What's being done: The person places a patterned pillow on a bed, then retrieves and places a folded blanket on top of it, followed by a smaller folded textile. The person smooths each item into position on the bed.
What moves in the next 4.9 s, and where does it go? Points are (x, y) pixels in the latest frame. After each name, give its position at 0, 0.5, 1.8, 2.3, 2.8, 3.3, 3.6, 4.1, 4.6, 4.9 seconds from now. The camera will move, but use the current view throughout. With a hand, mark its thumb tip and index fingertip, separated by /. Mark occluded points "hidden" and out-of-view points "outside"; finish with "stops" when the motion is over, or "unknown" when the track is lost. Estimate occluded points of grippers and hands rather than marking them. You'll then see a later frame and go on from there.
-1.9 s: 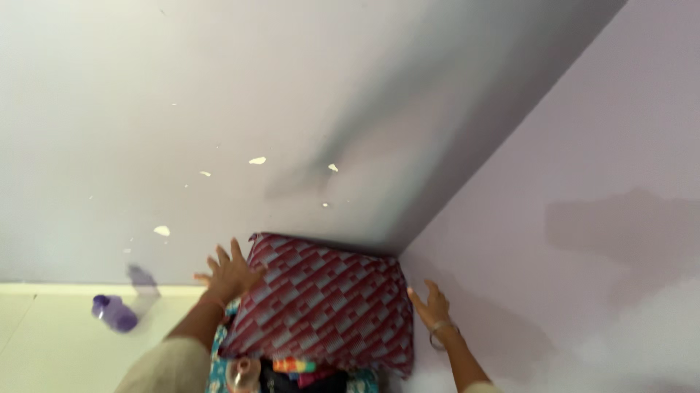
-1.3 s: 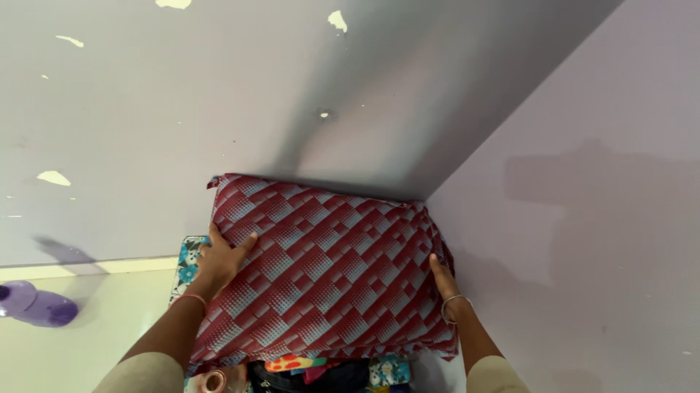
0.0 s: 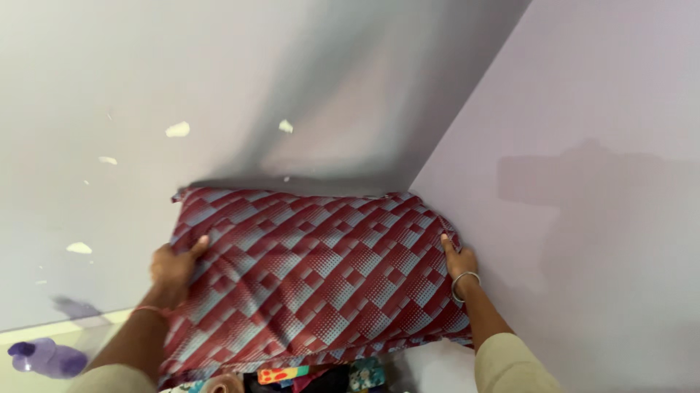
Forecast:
maroon and grey patterned pillow: (317, 279) (238, 245) outside hidden hidden hidden hidden hidden hidden hidden
left hand: (209, 239)/(185, 249) (31, 214)/(7, 228) unknown
right hand: (444, 236)/(458, 253) (426, 181)/(421, 207) outside outside unknown

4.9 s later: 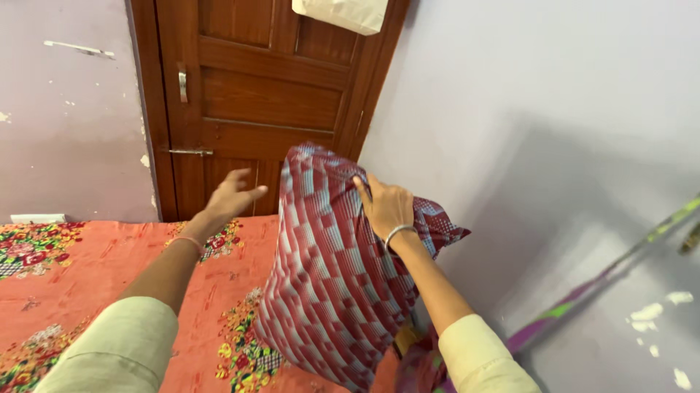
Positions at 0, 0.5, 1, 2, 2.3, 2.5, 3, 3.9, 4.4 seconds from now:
maroon and grey patterned pillow: (341, 267) (312, 287) (312, 288) (321, 293) (311, 305) (296, 298) (301, 292) (328, 307) (336, 343)
left hand: (263, 189)/(244, 171) (293, 241)/(287, 234) (282, 233)/(283, 231) (268, 217)/(275, 206) (358, 280)/(355, 264) (377, 313)/(363, 277) (372, 307)/(365, 286) (318, 266)/(319, 259) (324, 276)/(323, 274)
right hand: (353, 180)/(369, 190) (326, 255)/(337, 253) (334, 253)/(347, 251) (385, 277)/(391, 288) (379, 283)/(383, 297) (373, 289)/(369, 295) (358, 291)/(371, 280) (390, 323)/(406, 292) (329, 316)/(359, 296)

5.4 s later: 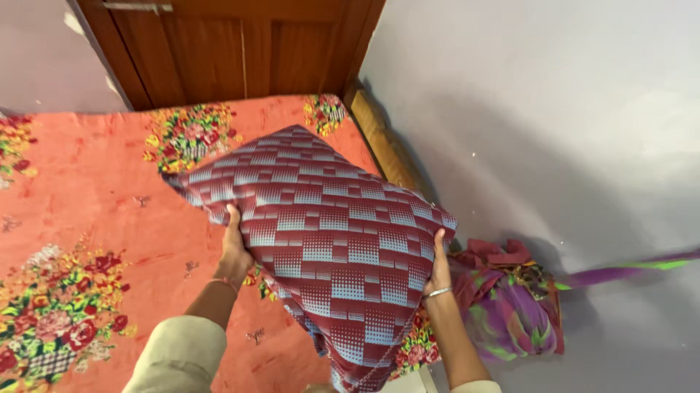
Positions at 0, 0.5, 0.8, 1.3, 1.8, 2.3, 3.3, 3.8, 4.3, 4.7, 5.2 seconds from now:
maroon and grey patterned pillow: (326, 235) (317, 249) (311, 257) (312, 236) (309, 238) (296, 230) (308, 246) (314, 256) (322, 257) stops
left hand: (231, 204)/(251, 209) (271, 252)/(282, 254) (264, 325)/(264, 329) (321, 244)/(319, 226) (287, 256)/(280, 228) (285, 184)/(277, 175) (287, 308)/(273, 298) (293, 318)/(292, 335) (299, 318)/(314, 323) (291, 358)/(301, 372) (288, 366)/(300, 362)
right hand: (442, 230)/(417, 228) (384, 290)/(369, 290) (372, 308)/(372, 326) (321, 247)/(330, 232) (352, 254)/(357, 241) (305, 186)/(310, 175) (370, 293)/(379, 285) (369, 321)/(375, 327) (358, 322)/(377, 327) (399, 334)/(399, 340) (408, 310)/(404, 324)

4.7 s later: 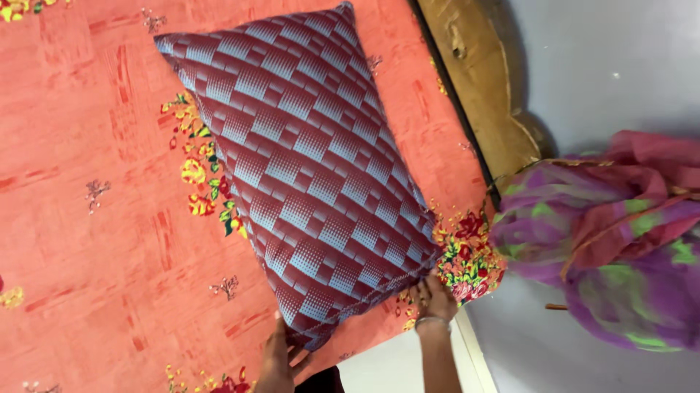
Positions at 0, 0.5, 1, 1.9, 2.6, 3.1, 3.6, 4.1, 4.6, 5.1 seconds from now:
maroon and grey patterned pillow: (306, 166) (307, 165) (308, 169) (306, 158) (304, 180) (305, 187) (292, 168) (306, 165) (304, 170) (303, 176)
left hand: (278, 315)/(296, 327) (275, 327)/(292, 317) (284, 324)/(294, 322) (276, 319)/(286, 306) (268, 317)/(286, 306) (256, 313)/(276, 303) (217, 320)/(250, 294) (260, 305)/(241, 311) (255, 259)/(235, 244) (264, 246)/(228, 233)
right hand: (434, 272)/(432, 277) (445, 236)/(436, 251) (426, 245)/(428, 261) (440, 254)/(426, 261) (412, 255)/(407, 268) (412, 256)/(403, 263) (395, 252)/(379, 244) (414, 260)/(419, 259) (401, 216)/(413, 206) (387, 220)/(389, 213)

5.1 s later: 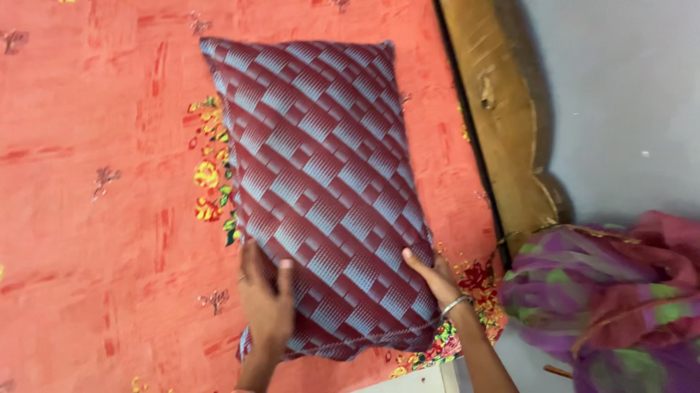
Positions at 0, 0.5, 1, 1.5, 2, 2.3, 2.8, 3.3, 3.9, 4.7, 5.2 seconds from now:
maroon and grey patterned pillow: (325, 194) (339, 204) (420, 203) (407, 194) (440, 185) (396, 123) (317, 171) (317, 171) (309, 136) (305, 135) (298, 130)
left hand: (284, 262)/(249, 242) (315, 255)/(279, 219) (426, 255)/(385, 220) (414, 258)/(384, 234) (418, 259)/(394, 238) (340, 199)/(343, 190) (267, 193)/(218, 156) (379, 302)/(400, 268) (328, 120)/(315, 79) (283, 41)/(265, 6) (349, 173)/(354, 140)
right hand: (407, 253)/(408, 246) (447, 217)/(440, 207) (506, 240)/(513, 231) (502, 234)/(503, 232) (542, 177)/(546, 156) (424, 244)/(409, 188) (397, 293)/(395, 280) (452, 205)/(452, 199) (358, 140)/(383, 112) (341, 69)/(363, 54) (351, 160)/(368, 129)

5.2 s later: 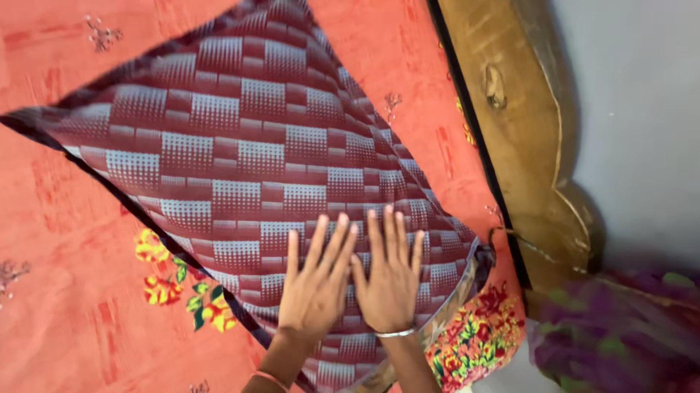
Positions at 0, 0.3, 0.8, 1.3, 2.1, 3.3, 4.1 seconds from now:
maroon and grey patterned pillow: (273, 180) (298, 191) (294, 196) (318, 201) hidden (352, 200) (345, 203)
left hand: (350, 268)/(353, 224) (399, 374)/(410, 331) outside/(422, 377) outside/(432, 390) outside/(150, 316) (362, 392)/outside outside
right hand: (351, 250)/(371, 207) (442, 296)/(483, 272) (486, 345)/(456, 339) (439, 341)/(459, 331) unknown

